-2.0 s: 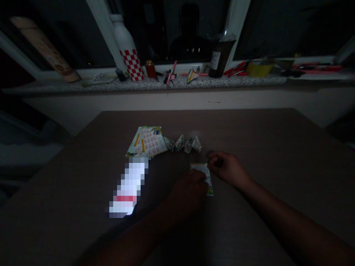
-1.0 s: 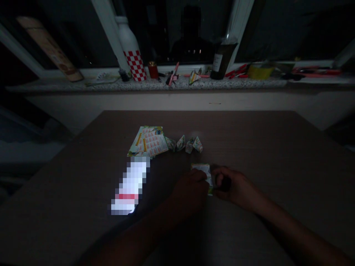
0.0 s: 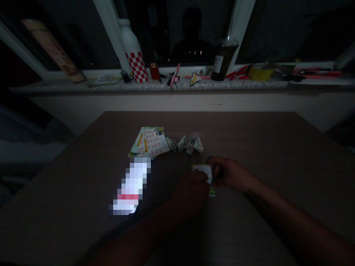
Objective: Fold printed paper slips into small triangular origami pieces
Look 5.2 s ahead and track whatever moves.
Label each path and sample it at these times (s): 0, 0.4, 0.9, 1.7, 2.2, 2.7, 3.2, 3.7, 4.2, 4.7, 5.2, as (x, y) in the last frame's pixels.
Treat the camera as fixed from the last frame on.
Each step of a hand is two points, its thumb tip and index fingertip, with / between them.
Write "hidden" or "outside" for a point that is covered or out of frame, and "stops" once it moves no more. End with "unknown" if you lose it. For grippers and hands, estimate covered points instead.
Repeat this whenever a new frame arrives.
left hand: (209, 191)/(208, 193) (209, 190)/(208, 193) (209, 191)/(208, 193) (209, 190)/(208, 193) (209, 190)/(209, 192) (209, 190)/(208, 193) (208, 191)/(209, 193) (209, 190)/(209, 193) (209, 190)/(209, 192) (208, 186)/(211, 185) (203, 173)/(202, 161)
right hand: (214, 185)/(207, 169) (211, 173)/(207, 160) (212, 163)/(209, 156) (211, 162)/(209, 156) (212, 166)/(209, 160) (213, 171)/(211, 168) (215, 181)/(211, 171) (216, 190)/(209, 168) (213, 190)/(207, 162) (212, 185)/(207, 162) (218, 173)/(212, 170)

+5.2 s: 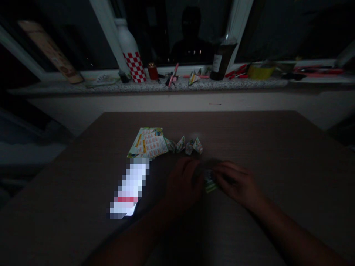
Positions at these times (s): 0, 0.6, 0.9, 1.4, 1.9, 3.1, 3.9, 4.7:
green and white printed paper slip: (207, 180) (206, 172) (207, 174) (208, 177) (209, 181) (213, 178) (207, 171) (206, 166)
left hand: (201, 175)/(200, 163) (202, 176)/(200, 169) (206, 178)/(206, 177) (207, 180)/(206, 180) (202, 178)/(201, 178) (209, 187)/(205, 190) (196, 170)/(194, 172) (194, 172)/(194, 172)
right hand: (216, 174)/(210, 172) (218, 177)/(213, 174) (214, 181)/(208, 179) (214, 186)/(212, 185) (218, 185)/(216, 186) (221, 174)/(222, 178) (219, 167)/(219, 159) (221, 167)/(224, 157)

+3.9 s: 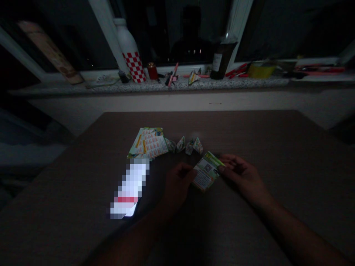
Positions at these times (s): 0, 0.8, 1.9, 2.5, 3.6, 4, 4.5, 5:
green and white printed paper slip: (207, 171) (207, 166) (214, 200) (204, 187) (212, 176) (215, 173) (207, 172) (216, 180)
left hand: (196, 170)/(194, 172) (194, 172)/(194, 172) (212, 193)/(211, 192) (198, 175)/(196, 175) (205, 181)/(206, 174) (204, 183)/(209, 183) (196, 169)/(194, 169) (202, 189)/(208, 174)
right hand: (219, 167)/(220, 159) (221, 167)/(225, 157) (214, 193)/(215, 193) (236, 187)/(236, 188) (216, 182)/(207, 177) (224, 171)/(222, 172) (219, 169)/(218, 164) (225, 167)/(222, 164)

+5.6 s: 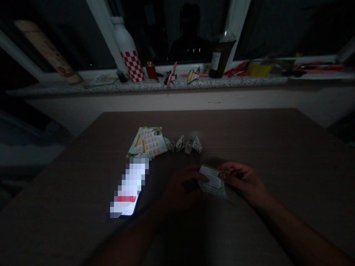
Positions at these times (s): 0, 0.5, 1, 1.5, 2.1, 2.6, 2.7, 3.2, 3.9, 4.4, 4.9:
green and white printed paper slip: (212, 181) (212, 181) (205, 176) (214, 171) (210, 181) (209, 184) stops
left hand: (209, 196)/(210, 183) (202, 179)/(205, 177) (196, 171)/(191, 176) (202, 178)/(196, 167) (204, 179)/(205, 177) (205, 180)/(205, 179) stops
right hand: (219, 175)/(218, 174) (220, 175)/(217, 174) (208, 189)/(204, 173) (215, 174)/(213, 169) (212, 180)/(209, 173) (213, 180)/(210, 177) (213, 180)/(210, 176) (215, 181)/(211, 177) (215, 181)/(211, 177) (215, 181)/(211, 178) (215, 181)/(213, 182)

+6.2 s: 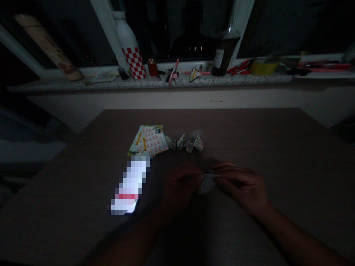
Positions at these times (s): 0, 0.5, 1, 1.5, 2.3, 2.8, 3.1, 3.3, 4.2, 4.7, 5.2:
green and white printed paper slip: (207, 183) (206, 181) (207, 178) (205, 176) (202, 172) (201, 170) (200, 170) (201, 168) (207, 172) (210, 178) (213, 181)
left hand: (203, 177)/(204, 177) (201, 173)/(201, 174) (199, 171)/(199, 172) (197, 169)/(196, 169) (193, 166)/(192, 164) (191, 165)/(190, 163) (191, 164)/(190, 163) (191, 164)/(190, 163) (197, 172)/(200, 172) (203, 180)/(206, 178) (210, 190)/(214, 189)
right hand: (217, 181)/(212, 177) (215, 180)/(212, 178) (214, 179)/(213, 181) (214, 177)/(213, 179) (211, 179)/(209, 181) (211, 178)/(208, 179) (211, 178)/(210, 181) (212, 176)/(212, 179) (220, 177)/(217, 172) (221, 181)/(218, 180) (216, 190)/(214, 191)

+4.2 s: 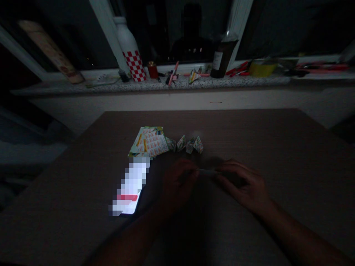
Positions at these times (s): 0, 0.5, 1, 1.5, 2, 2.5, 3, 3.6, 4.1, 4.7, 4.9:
green and white printed paper slip: (206, 172) (209, 178) (212, 181) (211, 182) (211, 184) (212, 184) (213, 184) (214, 184) (212, 180) (213, 176) (212, 173)
left hand: (197, 172)/(199, 172) (203, 180)/(205, 178) (209, 190)/(214, 189) (211, 194)/(211, 192) (210, 195)/(211, 197) (211, 197)/(212, 198) (213, 197)/(213, 200) (205, 190)/(206, 192) (198, 180)/(196, 181) (211, 195)/(210, 170) (210, 191)/(206, 170)
right hand: (219, 177)/(216, 172) (220, 181)/(218, 180) (216, 190)/(213, 191) (214, 193)/(214, 195) (213, 195)/(215, 197) (214, 197)/(216, 200) (215, 198)/(216, 200) (226, 183)/(226, 187) (229, 177)/(225, 173) (220, 169)/(222, 179) (223, 170)/(220, 177)

